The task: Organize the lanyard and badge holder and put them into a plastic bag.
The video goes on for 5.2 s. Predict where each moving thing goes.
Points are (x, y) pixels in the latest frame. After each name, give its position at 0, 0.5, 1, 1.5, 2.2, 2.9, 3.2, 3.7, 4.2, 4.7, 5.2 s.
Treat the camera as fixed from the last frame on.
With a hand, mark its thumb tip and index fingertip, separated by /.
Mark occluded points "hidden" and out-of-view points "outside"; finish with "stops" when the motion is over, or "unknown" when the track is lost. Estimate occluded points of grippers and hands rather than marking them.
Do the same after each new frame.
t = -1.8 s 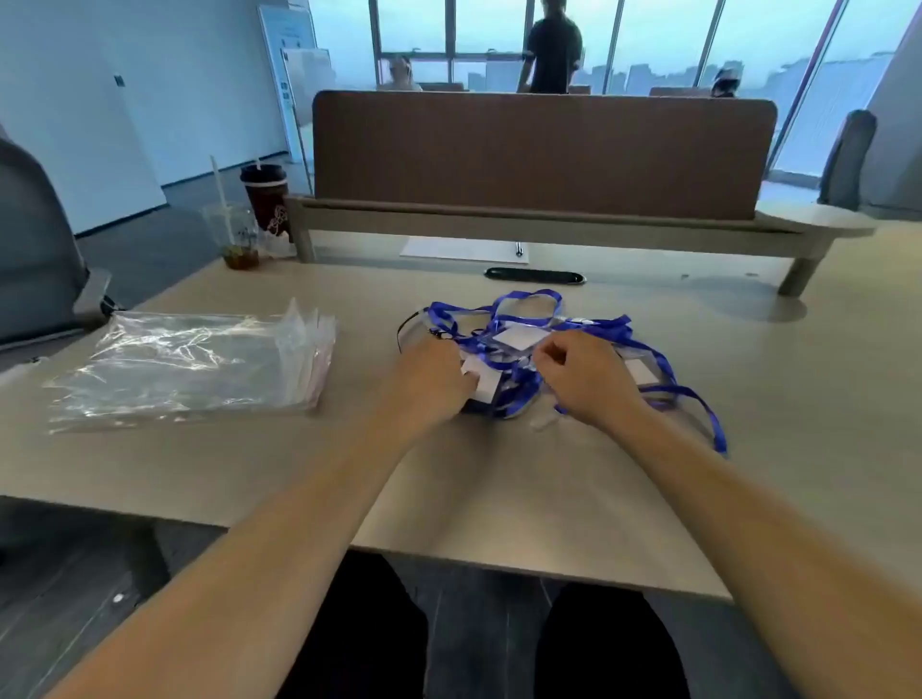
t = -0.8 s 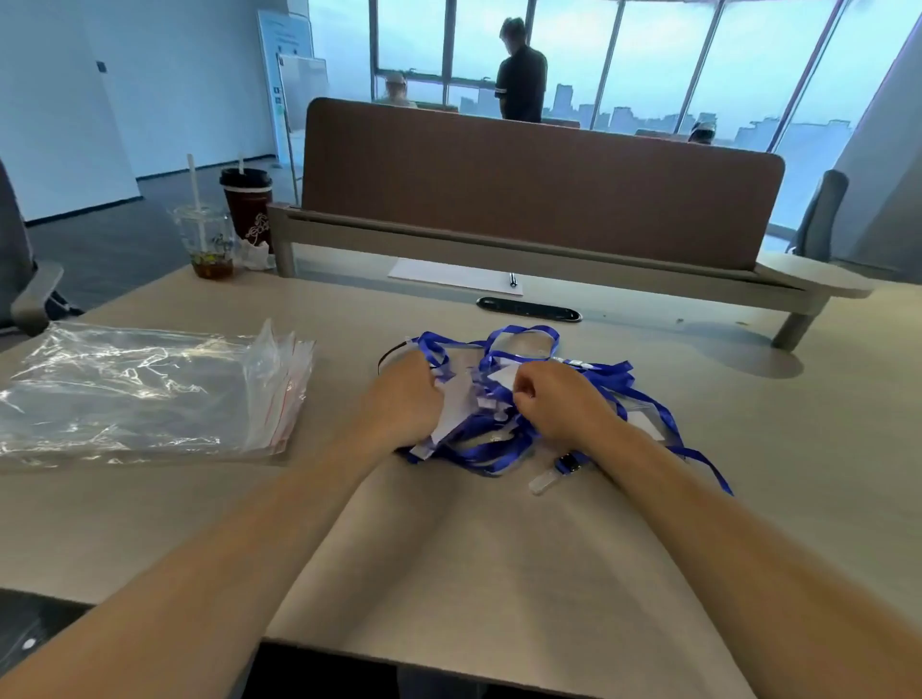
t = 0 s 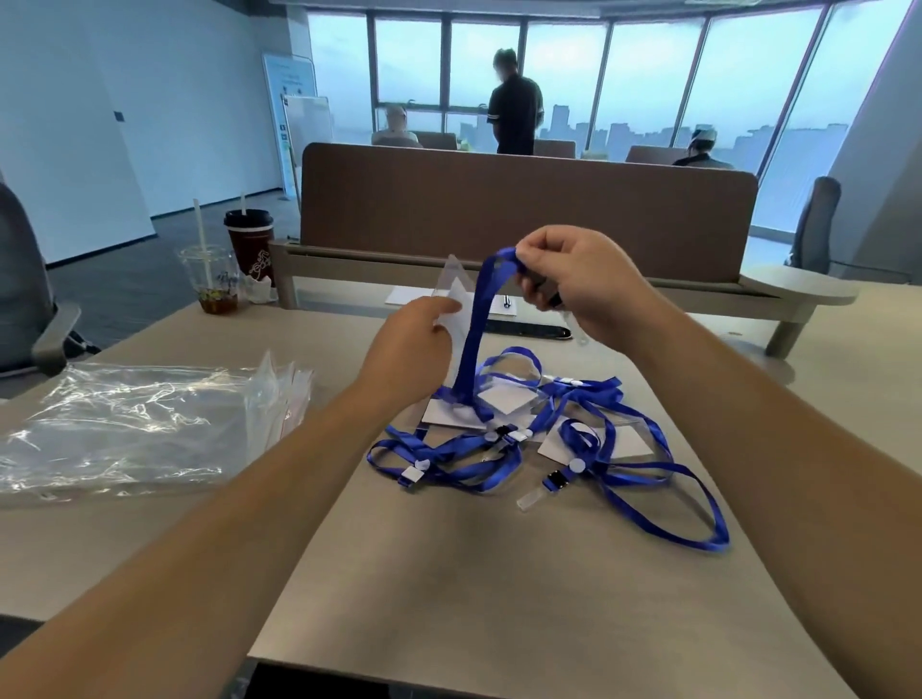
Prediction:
clear badge holder with white card: (454, 317) (481, 312) (464, 355) (419, 282) (440, 331) (484, 394) (498, 413) (486, 362) (463, 349) (456, 359) (469, 454)
blue lanyard: (480, 320) (485, 377) (450, 366) (431, 311) (481, 346) (470, 408) (456, 439) (447, 395) (443, 396) (470, 387) (469, 428)
left hand: (437, 322)/(458, 298) (511, 354)/(485, 316) (457, 321)/(442, 352) (410, 240)/(404, 278) (439, 289)/(432, 316) (479, 375)/(466, 385) (478, 404)/(483, 358) (461, 345)/(455, 341) (444, 326)/(431, 319) (442, 334)/(435, 326) (483, 421)/(480, 406)
right hand: (522, 254)/(509, 269) (497, 341)/(494, 356) (523, 341)/(527, 354) (453, 371)/(456, 377) (552, 346)/(552, 356) (522, 349)/(518, 355) (528, 343)/(517, 342) (510, 388)/(496, 385) (459, 413)/(447, 422) (508, 417)/(511, 438) (498, 380)/(490, 380)

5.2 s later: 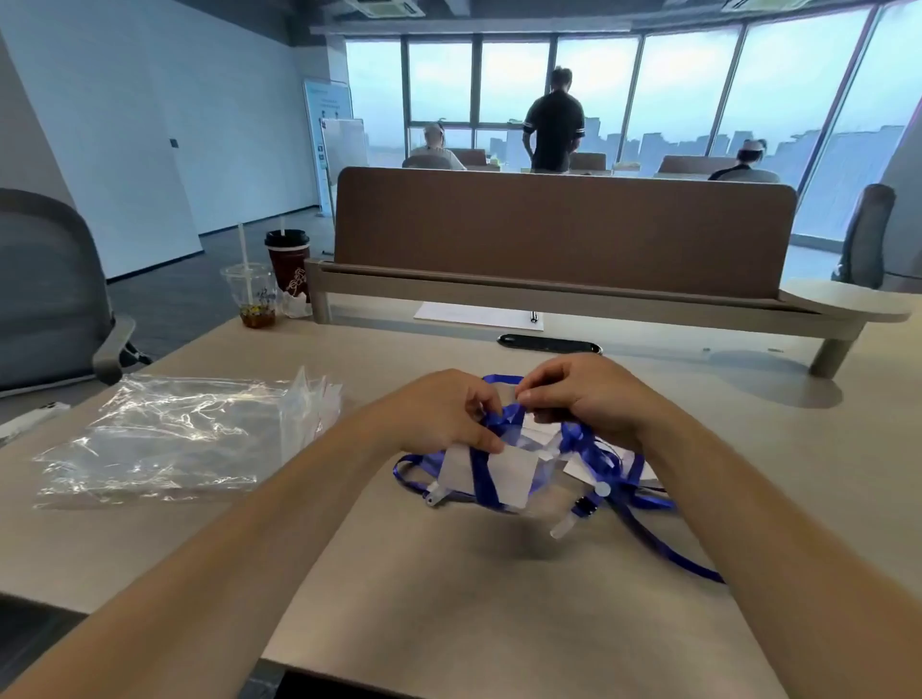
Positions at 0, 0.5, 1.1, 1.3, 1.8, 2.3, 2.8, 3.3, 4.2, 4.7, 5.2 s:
clear badge holder with white card: (493, 473) (455, 391) (433, 390) (413, 391) (340, 393) (329, 387) (354, 398) (375, 390) (478, 471) (464, 467) (457, 459)
blue lanyard: (493, 447) (457, 386) (430, 395) (406, 397) (341, 409) (322, 392) (343, 395) (367, 385) (461, 476) (450, 460) (448, 450)
clear zip plastic bag: (194, 435) (194, 435) (194, 435) (194, 435) (194, 435) (194, 435) (191, 437) (207, 414) (343, 421) (356, 418) (372, 418)
left hand: (507, 440)/(504, 425) (442, 367)/(447, 350) (407, 381)/(411, 368) (384, 389)/(388, 375) (314, 393)/(315, 387) (260, 382)/(270, 398) (270, 416)/(269, 423) (292, 379)/(300, 379) (390, 415)/(397, 427) (403, 431)/(409, 438) (411, 433)/(415, 439)
right hand: (523, 398)/(514, 399) (489, 378)/(477, 389) (454, 413)/(448, 427) (430, 412)/(427, 418) (366, 410)/(360, 414) (344, 380)/(343, 394) (362, 382)/(367, 400) (389, 371)/(387, 388) (489, 461)/(490, 471) (472, 453)/(481, 461) (467, 437)/(479, 444)

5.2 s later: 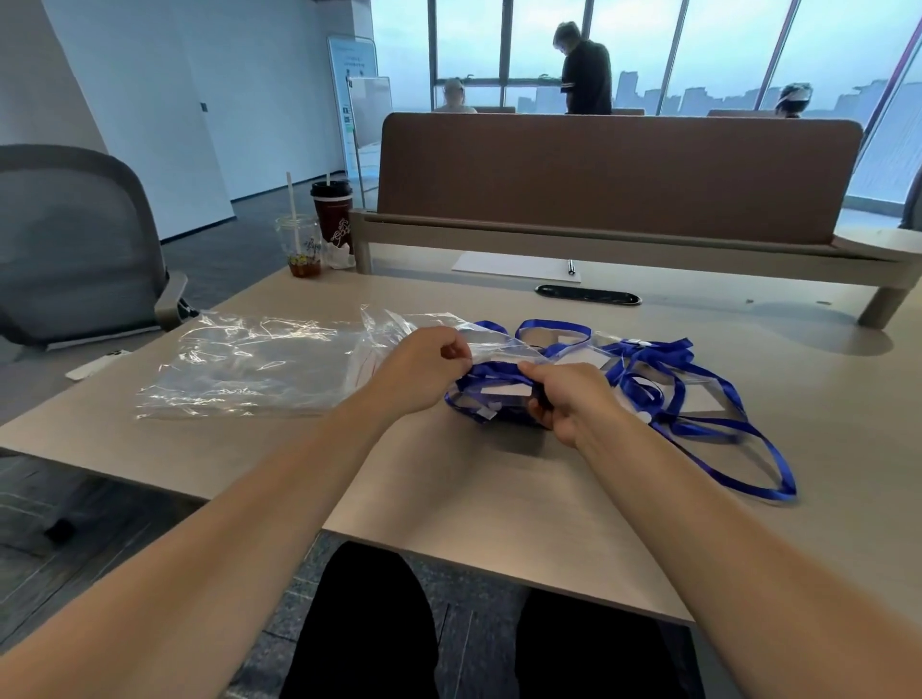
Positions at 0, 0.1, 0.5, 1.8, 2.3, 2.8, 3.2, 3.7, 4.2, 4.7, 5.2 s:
clear badge holder with white card: (507, 385) (505, 384) (508, 379) (489, 375) (491, 378) (475, 369) (450, 348) (448, 341) (456, 360) (460, 375) (464, 377)
blue lanyard: (498, 376) (497, 377) (498, 375) (486, 372) (485, 380) (470, 371) (437, 349) (436, 342) (447, 361) (450, 374) (457, 374)
clear zip plastic bag: (425, 349) (425, 349) (423, 348) (446, 364) (451, 362) (443, 361) (451, 312) (452, 286) (461, 311) (463, 344) (464, 352)
left hand: (466, 358)/(469, 363) (461, 361)/(468, 367) (461, 360)/(475, 365) (458, 340)/(469, 344) (463, 361)/(461, 366) (416, 407)/(407, 374) (405, 270)/(389, 265) (375, 202)/(375, 206) (378, 240)/(391, 246) (410, 276)/(415, 280) (415, 282)/(422, 293)
right hand: (517, 364)/(527, 372) (524, 369)/(530, 370) (526, 366)/(532, 367) (538, 362)/(530, 356) (536, 365)/(526, 362) (544, 351)/(524, 343) (549, 277)/(533, 276) (544, 205)/(542, 206) (551, 234)/(544, 247) (440, 285)/(445, 273) (433, 288)/(434, 290)

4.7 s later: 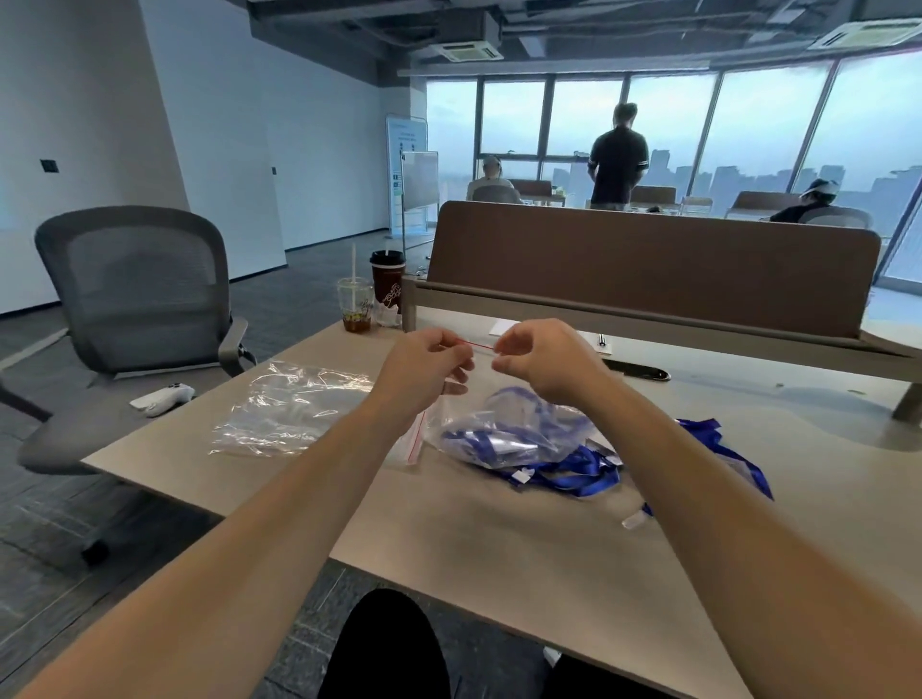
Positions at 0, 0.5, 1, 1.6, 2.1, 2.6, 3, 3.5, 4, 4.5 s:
clear badge holder with white card: (501, 440) (504, 442) (500, 440) (501, 441) (499, 444) (498, 439) (498, 427) (711, 477) outside outside
blue lanyard: (493, 438) (499, 439) (497, 435) (499, 434) (497, 436) (490, 434) (490, 425) (669, 466) outside outside
clear zip plastic bag: (504, 411) (505, 419) (505, 416) (507, 421) (500, 415) (506, 400) (499, 384) (667, 364) outside outside
left hand: (465, 351)/(468, 354) (468, 356)/(473, 365) (453, 349)/(461, 360) (503, 371)/(491, 357) (487, 360)/(486, 365) (482, 341)/(481, 346) (434, 334)/(437, 344) (579, 227)/(586, 240) outside outside
right hand: (490, 359)/(493, 348) (484, 362)/(484, 363) (489, 366)/(490, 373) (515, 383)/(515, 385) (532, 374)/(533, 379) (573, 349)/(569, 356) (585, 324)/(582, 331) (809, 215)/(808, 219) outside outside

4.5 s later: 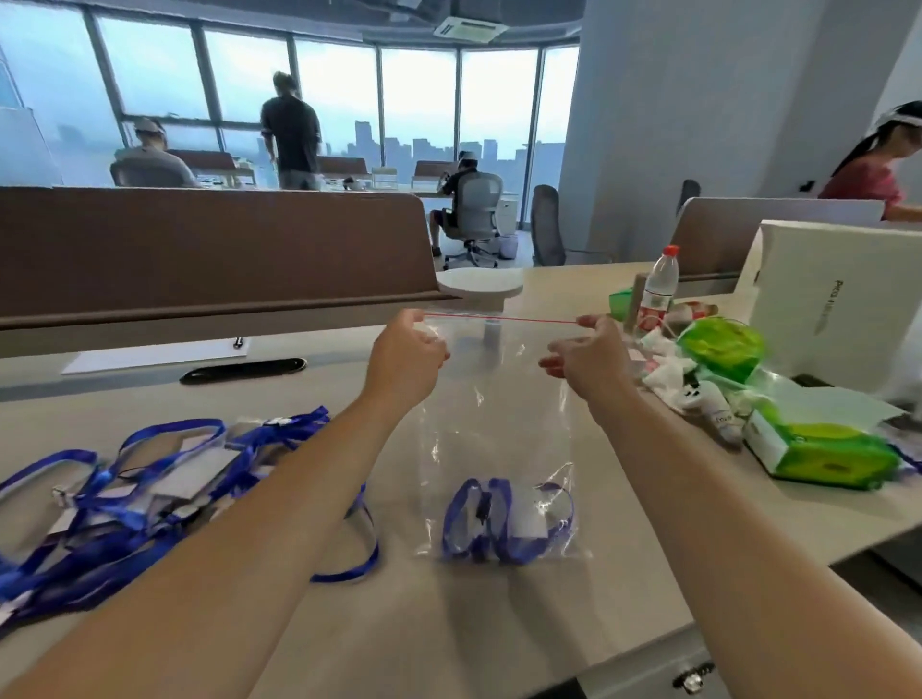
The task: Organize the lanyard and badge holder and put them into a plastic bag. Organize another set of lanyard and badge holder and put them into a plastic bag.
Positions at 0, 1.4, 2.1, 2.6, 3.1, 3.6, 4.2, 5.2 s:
clear badge holder with white card: (519, 522) (519, 490) stops
blue lanyard: (498, 522) (480, 500) stops
clear zip plastic bag: (498, 440) (459, 456) stops
clear badge holder with white card: (193, 473) hidden (196, 468) (213, 462) (194, 443) (128, 436) (147, 466) (144, 436)
blue lanyard: (285, 434) (285, 434) (285, 434) (286, 428) (229, 445) (201, 439) (203, 461) (207, 436)
left hand: (439, 338)/(427, 315) (212, 449)/(229, 445) (166, 469)/(164, 463) (211, 485)/(184, 446) (152, 447)/(150, 436) (87, 442)/(91, 429) (99, 468)/(92, 473) (74, 444)/(92, 431)
right hand: (552, 341)/(574, 322) (285, 437)/(275, 432) (232, 435)/(229, 440) (239, 462)/(235, 462) (252, 456)/(250, 458) (225, 409)/(220, 413) (244, 457)/(228, 455) (202, 385)/(194, 388)

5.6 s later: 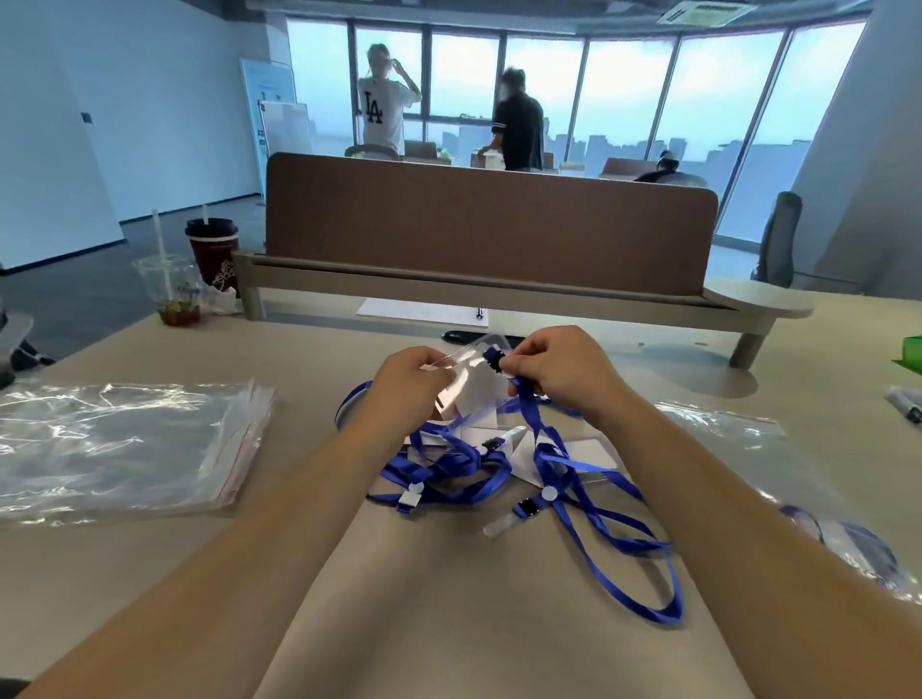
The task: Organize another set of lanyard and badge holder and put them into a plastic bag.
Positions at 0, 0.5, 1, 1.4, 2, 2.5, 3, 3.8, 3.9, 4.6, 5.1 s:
clear badge holder with white card: (473, 378) (476, 395) (467, 394) (448, 346) (482, 431) (465, 393) (449, 342) (469, 431) (466, 427) (454, 409) (458, 416)
blue lanyard: (529, 406) (507, 429) (496, 431) (468, 399) (501, 419) (497, 389) (447, 379) (455, 416) (454, 413) (456, 398) (456, 403)
left hand: (448, 370)/(456, 366) (465, 369)/(461, 373) (457, 368)/(452, 372) (420, 340)/(421, 341) (470, 397)/(470, 390) (445, 366)/(437, 373) (422, 336)/(427, 337) (459, 397)/(457, 397) (454, 392)/(455, 388) (443, 377)/(442, 365) (452, 382)/(439, 381)
right hand: (504, 359)/(508, 368) (479, 385)/(482, 395) (467, 390)/(472, 397) (481, 425)/(476, 420) (515, 396)/(513, 398) (493, 350)/(485, 362) (465, 417)/(453, 433) (476, 367)/(470, 375) (472, 371)/(464, 378) (455, 395)/(470, 372) (457, 402)/(461, 390)

